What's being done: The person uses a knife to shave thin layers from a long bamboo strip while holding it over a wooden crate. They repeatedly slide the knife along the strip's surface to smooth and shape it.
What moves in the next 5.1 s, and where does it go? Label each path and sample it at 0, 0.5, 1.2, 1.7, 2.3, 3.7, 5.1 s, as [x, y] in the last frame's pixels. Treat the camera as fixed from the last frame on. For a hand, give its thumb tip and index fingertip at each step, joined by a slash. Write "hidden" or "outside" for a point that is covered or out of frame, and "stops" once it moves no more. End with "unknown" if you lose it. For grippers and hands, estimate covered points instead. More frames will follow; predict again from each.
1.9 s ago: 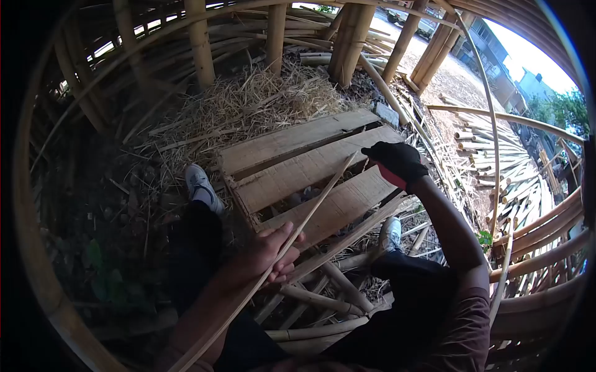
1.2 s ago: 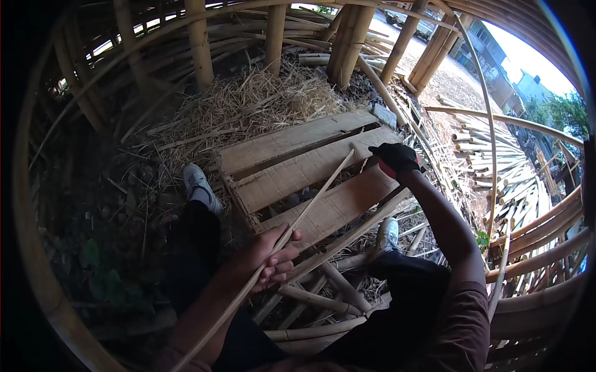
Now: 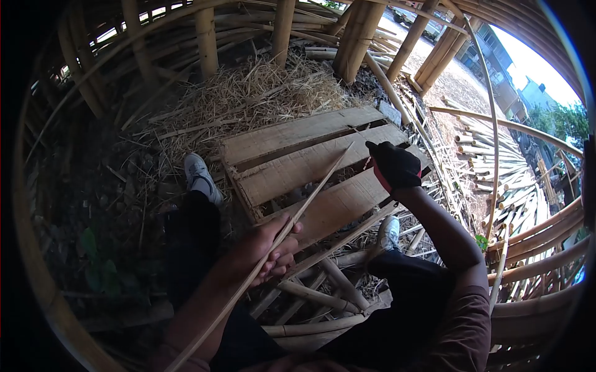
small knife: [372, 160] [319, 195] [318, 205] [342, 175] [358, 150] [352, 153] [355, 140]
left hand: [287, 213]/[299, 232] [293, 215]/[303, 236] [292, 216]/[303, 234] [291, 216]/[300, 233] [291, 214]/[300, 231] [291, 213]/[301, 232] [288, 203]/[297, 220]
right hand: [371, 152]/[376, 156] [338, 203]/[327, 199] [331, 217]/[325, 212] [346, 181]/[343, 176] [359, 140]/[365, 161] [356, 143]/[363, 162] [356, 132]/[365, 149]

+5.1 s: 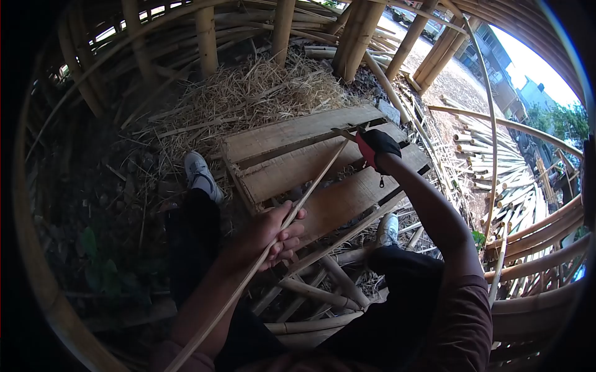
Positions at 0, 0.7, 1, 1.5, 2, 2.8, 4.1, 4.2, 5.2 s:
small knife: [356, 139] [341, 144] [338, 148] [339, 147] [344, 152] [343, 148] [334, 158] [345, 148] [329, 158]
right hand: [357, 130]/[366, 147] [348, 132]/[353, 144] [344, 134]/[351, 152] [345, 134]/[353, 158] [353, 142]/[360, 163] [350, 135]/[356, 156] [343, 143]/[351, 165] [349, 137]/[357, 160] [338, 142]/[345, 167]

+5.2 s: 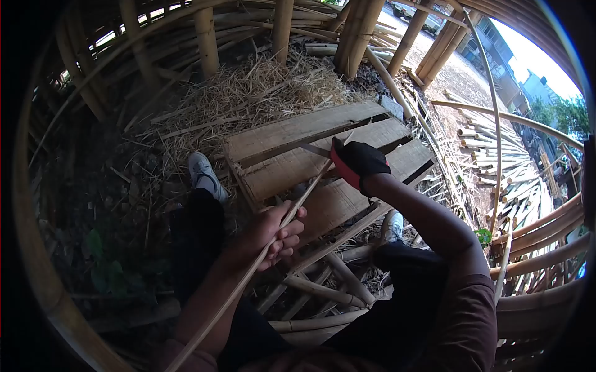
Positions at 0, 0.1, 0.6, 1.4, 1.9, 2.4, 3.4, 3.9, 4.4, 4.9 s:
long bamboo strip: [265, 250] [266, 251] [267, 252] [266, 251] [266, 253] [267, 252] [267, 246] [270, 245] [276, 243] [278, 242]
small knife: [331, 155] [337, 152] [338, 156] [322, 173] [317, 178] [315, 178] [321, 164] [352, 137] [344, 158] [336, 164]
right hand: [339, 139]/[347, 163] [338, 138]/[349, 161] [346, 144]/[356, 167] [332, 153]/[345, 177] [324, 161]/[339, 182] [320, 166]/[331, 176] [317, 153]/[328, 163] [352, 142]/[351, 147] [345, 161]/[347, 174] [337, 165]/[343, 183]

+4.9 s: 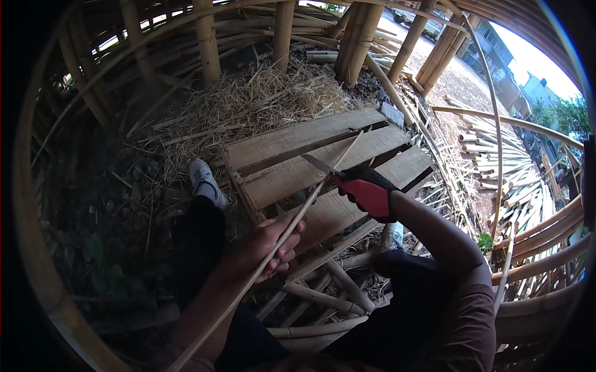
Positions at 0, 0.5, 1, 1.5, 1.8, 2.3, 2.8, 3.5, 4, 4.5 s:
small knife: [333, 173] [328, 172] [339, 164] [336, 170] [325, 183] [326, 184] [326, 183] [332, 172] [348, 154] [325, 186]
right hand: [335, 173]/[341, 192] [334, 173]/[341, 193] [338, 165]/[346, 182] [333, 171]/[339, 195] [328, 180]/[336, 208] [329, 185]/[337, 211] [332, 190]/[337, 212] [341, 177]/[344, 198] [353, 159]/[350, 178] [331, 190]/[336, 207]

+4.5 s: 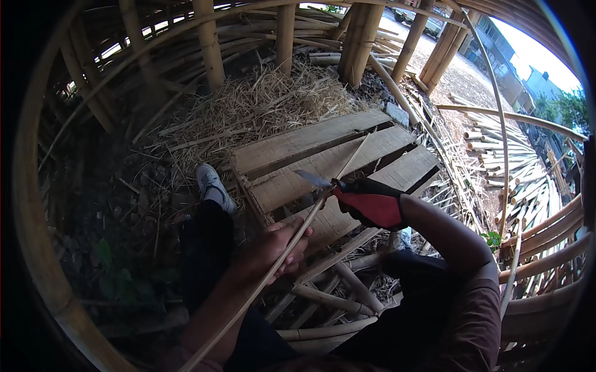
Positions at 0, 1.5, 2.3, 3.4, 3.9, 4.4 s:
long bamboo strip: [284, 254] [274, 252] [274, 252] [279, 262] stops
small knife: [332, 188] [345, 151] [372, 143] [319, 203] [324, 211] [332, 206]
left hand: [300, 219]/[309, 235] [296, 201]/[308, 217] [294, 206]/[305, 222] [303, 218]/[314, 236] [309, 221]/[310, 243] [306, 220]/[311, 243]
right hand: [338, 192]/[343, 209] [348, 162]/[353, 181] [380, 134]/[367, 160] [326, 223]/[319, 205] [334, 215]/[336, 213] [342, 212]/[340, 207]

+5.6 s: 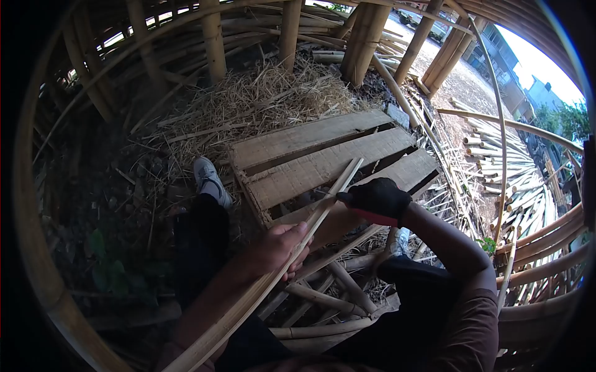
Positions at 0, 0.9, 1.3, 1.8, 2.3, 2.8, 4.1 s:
long bamboo strip: [277, 265] [275, 268] [275, 268] [277, 268] [277, 269] [276, 270] [250, 248]
small knife: [339, 196] [339, 191] [344, 184] [342, 189] [345, 183] [359, 178] [319, 182]
left hand: [307, 222]/[310, 246] [307, 221]/[310, 245] [308, 221]/[310, 244] [309, 222]/[311, 246] [309, 222]/[312, 246] [307, 223]/[311, 245] [274, 199]/[282, 214]
right hand: [347, 199]/[350, 197] [351, 198]/[342, 194] [351, 193]/[355, 192] [352, 196]/[350, 193] [354, 186]/[358, 184] [365, 182]/[368, 182] [340, 190]/[323, 177]

